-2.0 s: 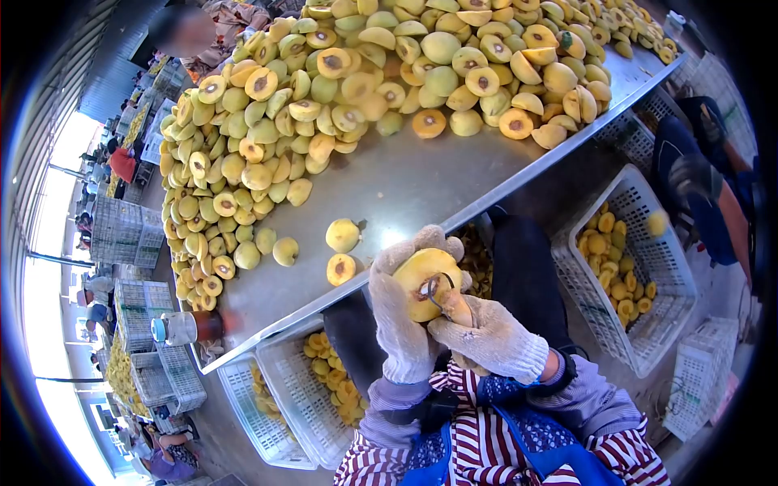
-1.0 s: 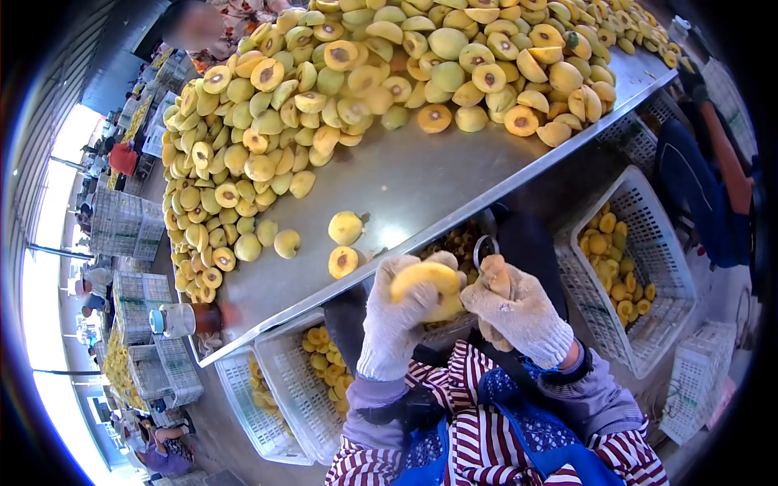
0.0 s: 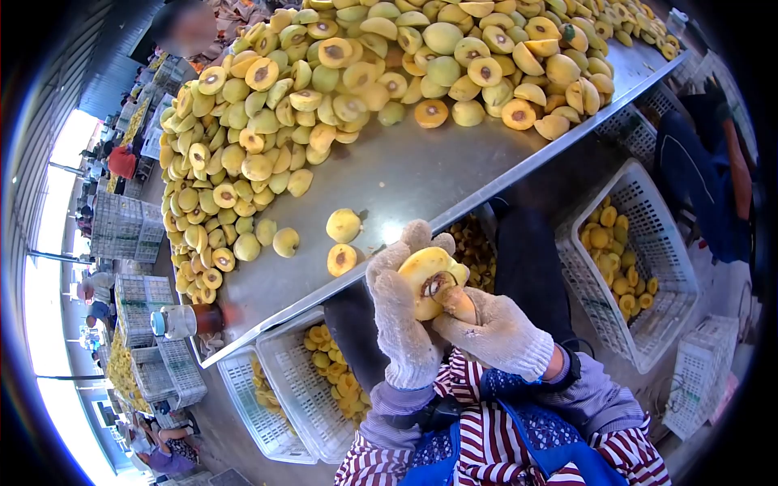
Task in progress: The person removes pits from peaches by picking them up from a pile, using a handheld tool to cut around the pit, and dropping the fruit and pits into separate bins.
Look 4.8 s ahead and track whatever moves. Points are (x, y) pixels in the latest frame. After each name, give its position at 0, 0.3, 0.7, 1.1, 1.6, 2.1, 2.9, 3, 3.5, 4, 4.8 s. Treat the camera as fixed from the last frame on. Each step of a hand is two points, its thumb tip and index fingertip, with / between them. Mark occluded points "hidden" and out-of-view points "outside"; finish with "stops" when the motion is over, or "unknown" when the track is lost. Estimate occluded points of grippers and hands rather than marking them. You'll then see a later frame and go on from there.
wooden-handled pitting tool: (452, 299) (452, 303) (463, 315) (457, 323) (409, 330) (413, 289) (421, 293) (413, 302) (414, 316) (430, 323) (442, 332)
yellow peach half: (430, 279) (430, 282) (458, 277) (455, 294) (279, 356) hidden hidden hidden hidden hidden hidden
yellow peach half with leaf: (343, 225) (343, 225) (343, 225) (343, 225) (343, 225) (353, 234) (354, 287) (358, 292) (379, 303) (416, 301) (429, 296)
left hand: (383, 280)/(404, 242) (392, 293)/(402, 253) (443, 278)/(445, 253) (402, 260)/(460, 256) (316, 285)/(293, 271) (318, 223)/(360, 205) (302, 271)/(356, 249) (307, 277)/(360, 251) (341, 295)/(375, 265) (401, 280)/(409, 255) (449, 301)/(444, 264)
right hand: (436, 322)/(440, 310) (432, 327)/(437, 316) (440, 344)/(451, 357) (468, 339)/(456, 362) (402, 364)/(417, 366) (391, 312)/(401, 310) (408, 317)/(424, 290) (398, 328)/(418, 304) (399, 341)/(415, 319) (414, 357)/(422, 362) (431, 362)/(436, 386)

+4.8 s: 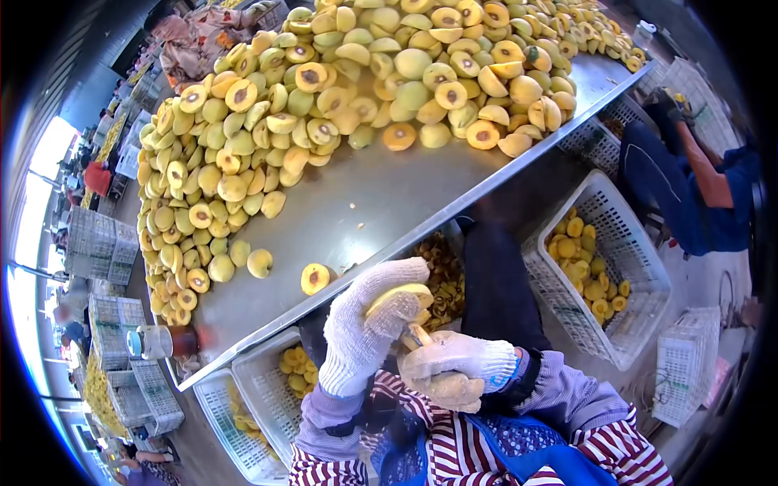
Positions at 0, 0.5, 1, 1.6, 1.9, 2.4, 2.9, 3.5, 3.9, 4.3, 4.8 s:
wooden-handled pitting tool: (417, 335) (418, 342) (407, 331) (384, 317) (359, 316) (372, 323) (387, 342) (389, 326) (385, 230) (398, 215) (391, 215)
yellow peach half with leaf: (402, 300) (412, 313) (308, 333) hidden hidden hidden hidden hidden hidden hidden hidden
yellow peach half: (316, 278) (316, 278) (316, 278) (325, 261) (309, 293) (335, 308) (357, 324) (270, 337) hidden hidden hidden
left hand: (421, 304)/(415, 272) (365, 299)/(424, 269) (271, 315)/(309, 300) (332, 265)/(314, 256) (288, 277)/(302, 258) (302, 296)/(334, 272) (340, 308)/(368, 293) (234, 325)/(258, 309) (251, 281)/(233, 270) (245, 160)/(224, 158) (285, 230)/(275, 221)
right hand: (409, 364)/(415, 388) (424, 370)/(414, 387) (412, 357)/(417, 377) (376, 347)/(387, 353) (348, 344)/(358, 344) (355, 344)/(366, 333) (377, 377)/(381, 382) (383, 362)/(397, 366) (376, 250)/(387, 258) (383, 231)/(397, 240) (379, 234)/(394, 240)

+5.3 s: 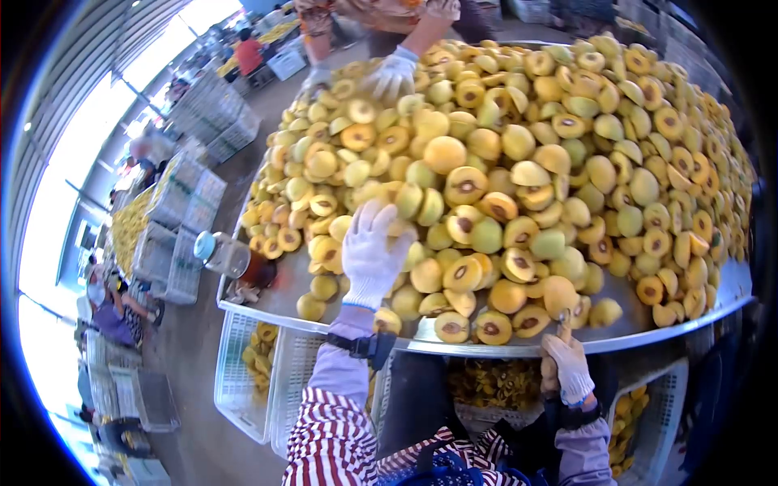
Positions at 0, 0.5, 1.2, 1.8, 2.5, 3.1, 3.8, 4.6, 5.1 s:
wooden-handled pitting tool: (565, 329) (563, 328) (565, 333) (553, 397) (577, 414) (545, 443) (525, 452) (527, 481) (507, 443)
yellow peach half: hidden hidden (420, 332) (520, 412) (532, 429) (533, 421) (547, 451) (508, 445) hidden
left hand: (409, 235)/(393, 211) (369, 287)/(365, 279) (434, 341)/(415, 315) (509, 421)/(524, 389) (542, 431)/(541, 400) (527, 417)/(540, 373) (542, 443)/(555, 409) (496, 415)/(527, 407) (485, 303)/(473, 270)
right hand: (546, 339)/(548, 352) (547, 336)/(547, 349) (547, 338)/(547, 350) (533, 412)/(530, 406) (568, 428)/(557, 410) (527, 465)/(532, 440) (505, 471)/(502, 457) outside (484, 463)/(484, 461)

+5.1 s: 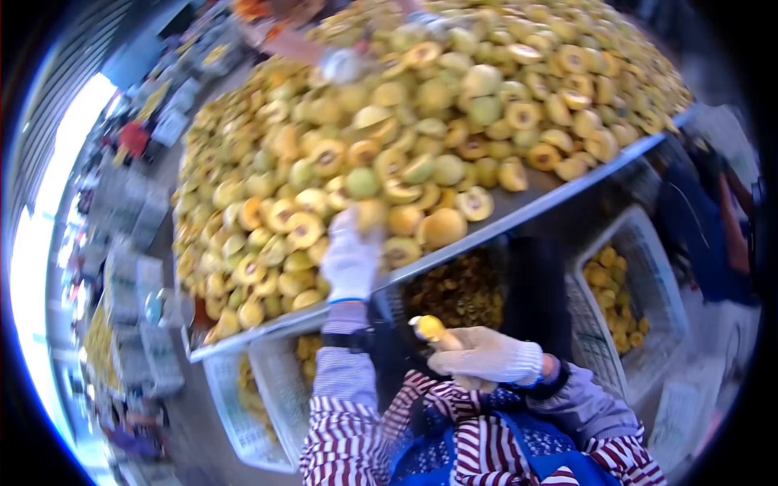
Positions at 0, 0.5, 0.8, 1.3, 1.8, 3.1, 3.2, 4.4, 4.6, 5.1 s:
wooden-handled pitting tool: (442, 338) (441, 327) (459, 329) (453, 332) (452, 333) (477, 347) (477, 348) (450, 325) (447, 326) (462, 316)
yellow peach half: (368, 216) (383, 284) (405, 296) (418, 309) (439, 311) (489, 316) (486, 320) hidden hidden hidden
left hand: (374, 233)/(348, 210) (354, 278)/(375, 241) (392, 285)/(396, 259) (380, 297)/(405, 269) (413, 314)/(427, 282) (488, 313)/(490, 289) (466, 307)/(492, 286) (371, 255)/(366, 232) (378, 258)/(374, 244) (373, 260)/(366, 241)
right hand: (428, 365)/(434, 367) (440, 342)/(442, 334) (447, 351)/(458, 335) (440, 354)/(453, 344) (436, 357)/(442, 353) (479, 360)/(484, 384) (477, 358)/(486, 384) (434, 349)/(442, 352) (431, 351)/(439, 350) (448, 340)/(455, 341)

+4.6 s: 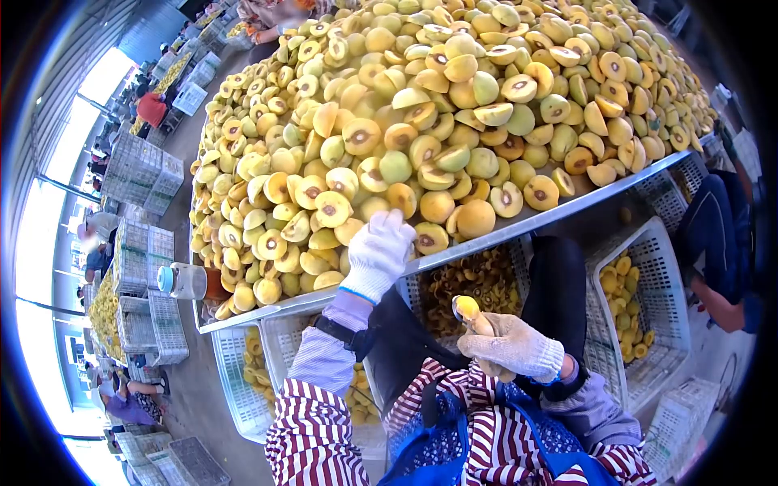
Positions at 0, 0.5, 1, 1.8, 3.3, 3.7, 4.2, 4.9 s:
wooden-handled pitting tool: (477, 321) (492, 311) (468, 308) (471, 310) (503, 326) (510, 336) (495, 356) (449, 358)
orange-yellow peach half: hidden hidden (394, 229) (456, 289) (515, 298) (524, 305) (507, 298) hidden
left hand: (407, 244)/(404, 229) (401, 246)/(396, 225) (379, 229)/(386, 202) (426, 283)/(446, 253) (517, 296)/(523, 271) (537, 306)/(539, 273) (478, 249)/(519, 260) (438, 350)/(439, 331)
right hand: (459, 345)/(465, 343) (477, 335)/(482, 336) (461, 323)/(472, 316) (457, 332)/(467, 317) (489, 344)/(495, 368) (511, 342)/(508, 363) (502, 373)/(501, 400) (435, 369)/(448, 371)

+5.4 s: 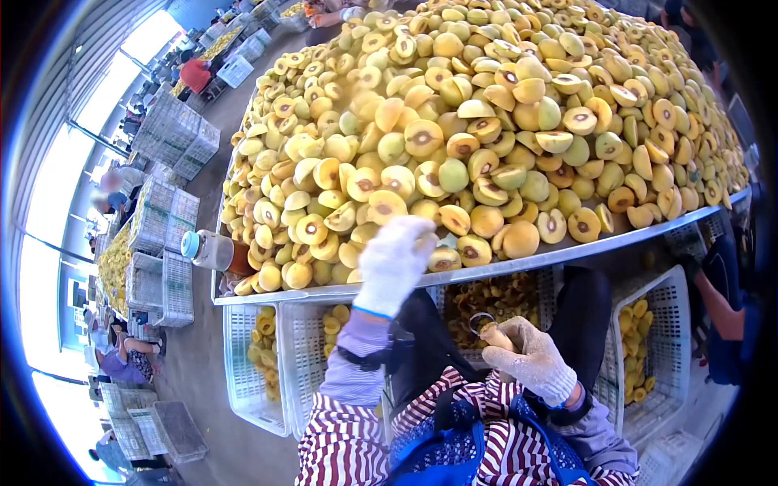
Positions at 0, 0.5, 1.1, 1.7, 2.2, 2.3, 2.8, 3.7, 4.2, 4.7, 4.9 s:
wooden-handled pitting tool: (492, 334) (498, 322) (508, 323) (514, 337) (507, 345) (509, 347) (531, 367) (518, 343) (513, 334) (522, 331) (520, 337)
greenish-yellow peach half: (444, 259) (438, 245) (471, 305) (483, 321) (499, 322) (504, 326) (535, 329) hidden hidden hidden hidden
yellow peach half: (474, 250) (474, 250) (474, 250) (474, 250) (474, 250) (474, 250) (474, 250) (474, 250) (481, 246) (491, 294) (505, 308)
left hand: (428, 242)/(424, 229) (434, 253)/(418, 230) (457, 290)/(472, 270) (464, 315)/(473, 286) (482, 331)/(486, 297) (490, 336)/(506, 299) (543, 334)/(546, 312) (383, 299)/(375, 285) (489, 251)/(465, 237) (491, 290)/(490, 260) (489, 301)/(496, 269)
right hand: (487, 350)/(491, 338) (489, 342)/(492, 331) (493, 346)/(502, 326) (500, 355)/(516, 342) (492, 368)/(512, 352) (495, 369)/(513, 353) (516, 388)/(515, 404) (506, 367)/(505, 367) (504, 350)/(507, 345) (509, 348)/(523, 339) (508, 355)/(521, 344)

